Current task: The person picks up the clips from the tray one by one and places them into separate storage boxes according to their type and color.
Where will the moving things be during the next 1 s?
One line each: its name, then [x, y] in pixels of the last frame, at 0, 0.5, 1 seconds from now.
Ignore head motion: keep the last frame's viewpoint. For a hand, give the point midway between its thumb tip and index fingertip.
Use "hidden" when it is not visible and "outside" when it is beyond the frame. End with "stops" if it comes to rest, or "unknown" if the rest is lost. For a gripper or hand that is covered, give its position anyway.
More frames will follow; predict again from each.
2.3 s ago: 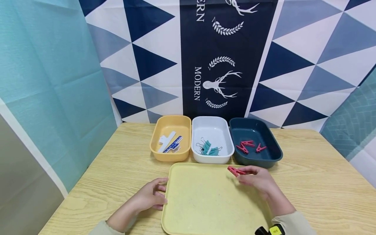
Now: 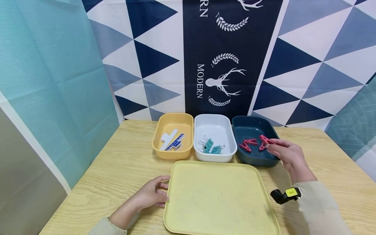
red plastic clothespin: [267, 141] [265, 137] [257, 152]

